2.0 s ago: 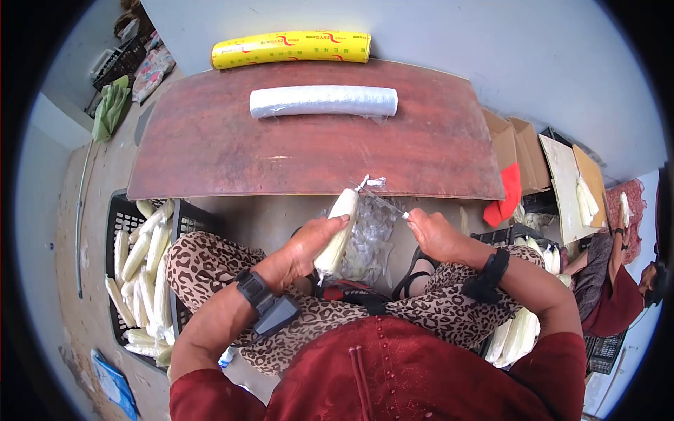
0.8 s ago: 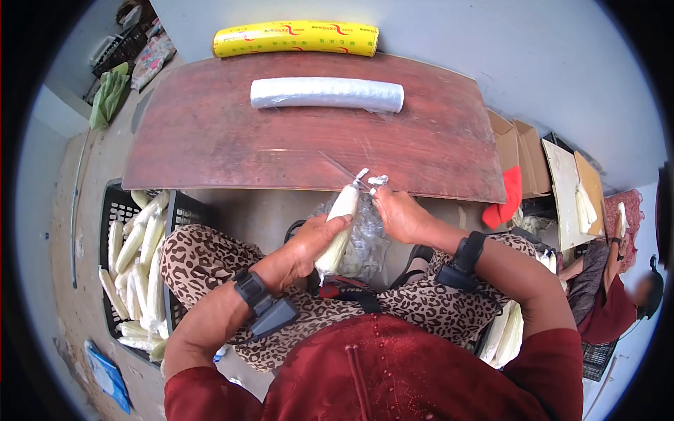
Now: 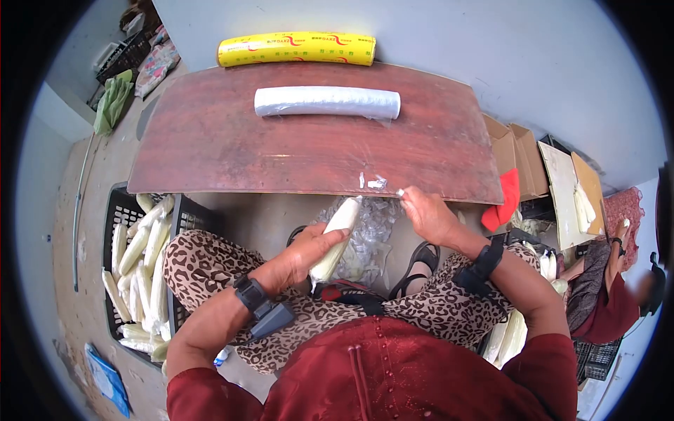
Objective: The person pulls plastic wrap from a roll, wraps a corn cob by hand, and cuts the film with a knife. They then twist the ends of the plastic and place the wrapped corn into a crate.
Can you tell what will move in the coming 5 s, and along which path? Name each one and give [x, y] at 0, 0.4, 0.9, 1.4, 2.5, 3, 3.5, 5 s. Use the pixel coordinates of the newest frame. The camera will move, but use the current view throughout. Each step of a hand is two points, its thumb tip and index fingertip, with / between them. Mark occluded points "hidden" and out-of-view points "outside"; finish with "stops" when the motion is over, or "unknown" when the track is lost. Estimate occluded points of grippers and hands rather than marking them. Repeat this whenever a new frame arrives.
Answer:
plastic-wrapped corn cob: [336, 238] [354, 236] [365, 222] [367, 220] [366, 226] [372, 230] [384, 223] hidden
knife with orange handle: [399, 194] [415, 164] stops
left hand: [345, 232]/[346, 235] [362, 246]/[354, 237] [357, 245]/[348, 215] [362, 241]/[353, 213] [381, 223]/[380, 216] [380, 217]/[388, 221] [398, 207]/[396, 216] [417, 198]/[414, 203]
right hand: [405, 203]/[406, 196] [426, 174]/[427, 164] [395, 187]/[395, 212] [396, 198]/[396, 206] [411, 203]/[403, 190] [398, 218]/[405, 194] [409, 203]/[414, 190] [566, 288]/[572, 285]

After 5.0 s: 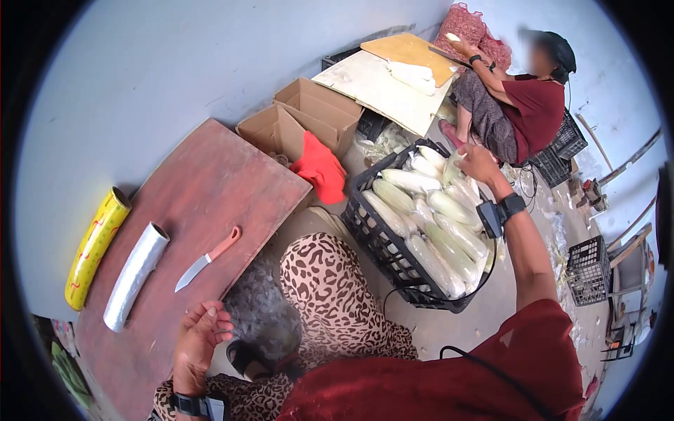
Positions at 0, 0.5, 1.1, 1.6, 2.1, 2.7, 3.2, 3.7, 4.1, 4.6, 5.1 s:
pale husked corn cob: [413, 81] [413, 81] [413, 81] [413, 82] [396, 90] [195, 284] [124, 346] [102, 260] [122, 246] [129, 249] [126, 244]
left hand: [212, 308]/[219, 306] [225, 292]/[230, 296] [220, 287]/[228, 302] [220, 288]/[228, 301] [220, 287]/[227, 300] [152, 305]/[186, 291] [162, 383]/[157, 359] [170, 341]/[173, 347] [127, 323]/[132, 326] [130, 323]/[133, 323] [127, 335]/[130, 333]
right hand: [457, 165]/[462, 154] [424, 108]/[437, 95] [423, 88]/[430, 83] [422, 96]/[438, 92] [411, 100]/[414, 105] [222, 272]/[189, 233] [139, 382]/[137, 349] [95, 286]/[105, 272] [117, 268]/[125, 255] [123, 270]/[130, 258] [121, 267]/[127, 251]

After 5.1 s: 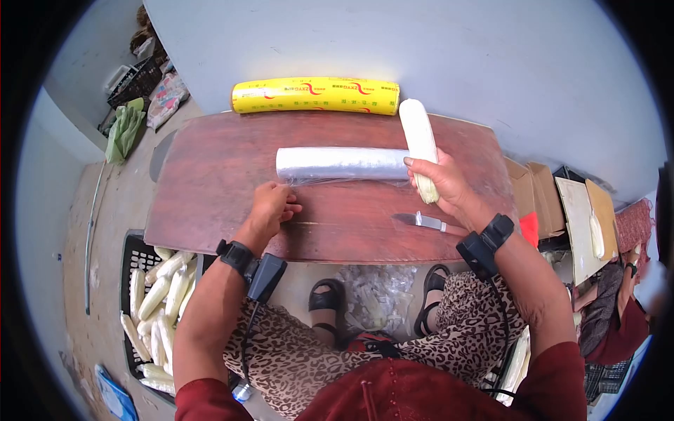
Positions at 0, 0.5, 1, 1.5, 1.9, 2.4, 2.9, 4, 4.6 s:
roll of clear plastic wrap: [344, 163] [344, 163] [344, 163] [344, 163] [357, 154] [370, 144] [375, 134] [368, 127] [370, 149]
pale husked corn cob: [419, 149] [437, 161] [421, 177] [435, 173] [446, 156] [462, 91] [493, 94] [499, 66] [464, 233]
left hand: [288, 189]/[291, 191] [284, 195]/[286, 199] [282, 195]/[286, 200] [282, 192]/[284, 196] [281, 167]/[283, 166] [293, 106]/[296, 101] [288, 83]/[291, 81] [271, 50]/[271, 51] [292, 281]/[295, 277]
right hand: [407, 161]/[410, 154] [427, 175]/[429, 162] [418, 190]/[413, 179] [432, 188]/[426, 180] [444, 173]/[436, 162] [456, 97]/[451, 93] [487, 105]/[482, 96] [494, 78]/[489, 71] [472, 276]/[467, 247]

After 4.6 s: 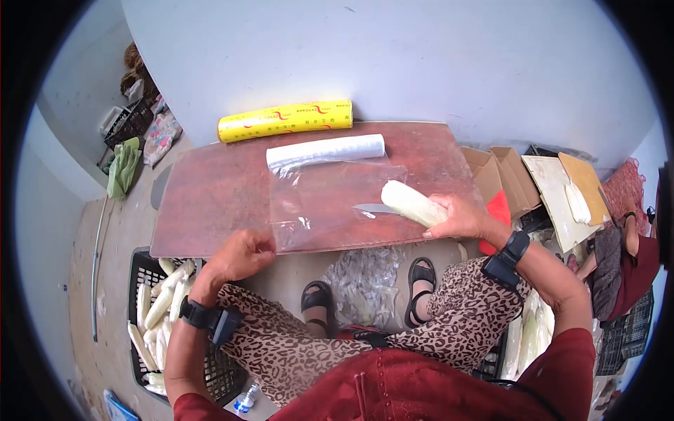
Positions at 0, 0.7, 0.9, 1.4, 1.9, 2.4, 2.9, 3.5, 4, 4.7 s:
roll of clear plastic wrap: [325, 152] [327, 171] stops
pale husked corn cob: [415, 205] [411, 278] [364, 253] [334, 234] stops
left hand: [269, 256]/[271, 254] [280, 284]/[281, 283] [280, 284]/[279, 282] [273, 284]/[272, 281] [269, 277]/[270, 276] [267, 274]/[266, 272] [260, 231]/[260, 233] [254, 246]/[264, 221] [281, 249]/[283, 246] [321, 233]/[320, 206]
right hand: [425, 238]/[419, 216] [442, 279]/[423, 266] [395, 267]/[374, 243] [350, 252]/[341, 217] [350, 258]/[342, 222] [355, 246]/[339, 226] [353, 239]/[336, 224] [353, 240]/[336, 228] [354, 239]/[337, 226] [354, 236]/[342, 223]

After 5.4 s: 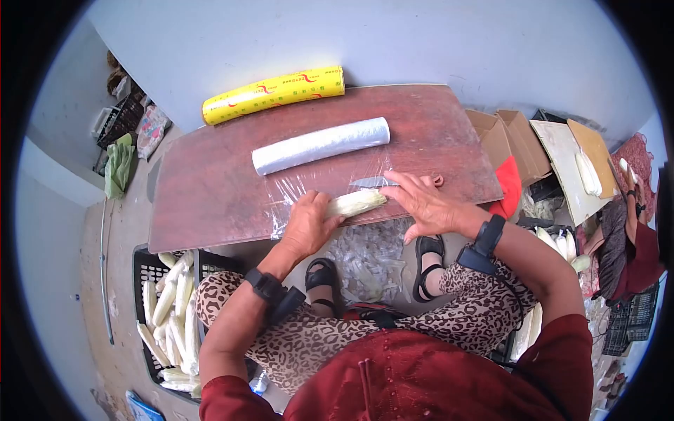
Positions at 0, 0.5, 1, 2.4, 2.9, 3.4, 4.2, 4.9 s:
knife with orange handle: [395, 181] [395, 181] [395, 181] [395, 181] [395, 181] [391, 184] [421, 173] [421, 173]
pale husked corn cob: [351, 205] [351, 206] [350, 206] [334, 206] [338, 203] [339, 199] [332, 193] [328, 192]
left hand: [338, 218]/[329, 201] [338, 220]/[331, 202] [335, 215]/[330, 200] [267, 211]/[262, 214] [335, 225]/[328, 196] [314, 223]/[304, 198] [318, 219]/[316, 185] [296, 220]/[282, 195]
right hand: [410, 239]/[385, 190] [397, 180]/[401, 180] [396, 179]/[401, 186] [362, 214]/[346, 193] [364, 211]/[350, 192] [417, 194]/[409, 180] [355, 208]/[343, 188] [351, 203]/[349, 183]

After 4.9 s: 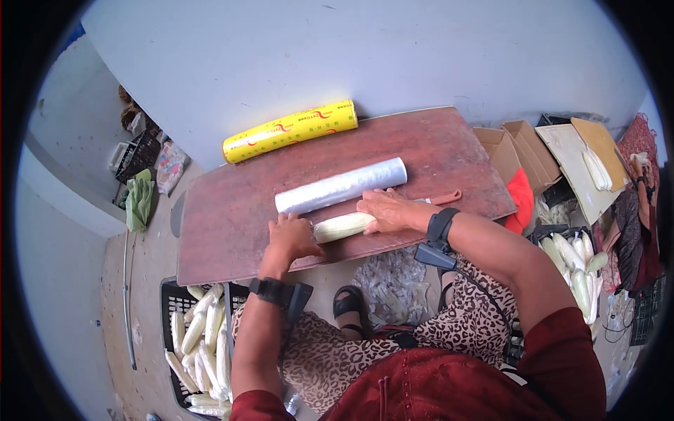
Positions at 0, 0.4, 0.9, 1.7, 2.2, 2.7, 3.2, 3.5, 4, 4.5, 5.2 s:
knife with orange handle: [429, 201] [429, 201] [426, 203] [448, 170] [348, 199] [325, 206] [326, 207] [338, 201] [413, 186] [477, 187] [450, 175]
pale husked corn cob: [348, 225] [350, 220] [356, 217] [356, 220] [354, 221] [352, 223] [351, 224] [355, 224] [358, 221] [358, 219] [362, 215]
left hand: [320, 252]/[306, 230] [346, 241]/[342, 211] [345, 238]/[341, 211] [341, 238]/[341, 214] [336, 242]/[341, 213] [333, 247]/[343, 214] [334, 247]/[345, 215] [336, 248]/[345, 215] [336, 249]/[344, 215] [336, 246]/[339, 210] [360, 229]/[356, 207]
right hand: [370, 234]/[367, 215] [362, 225]/[363, 207] [432, 207]/[432, 191] [457, 175]/[457, 173] [366, 198]/[362, 196] [344, 205]/[339, 205] [339, 208]/[339, 206] [351, 202]/[350, 200] [430, 189]/[422, 188] [484, 189]/[481, 187] [385, 184]/[378, 161]

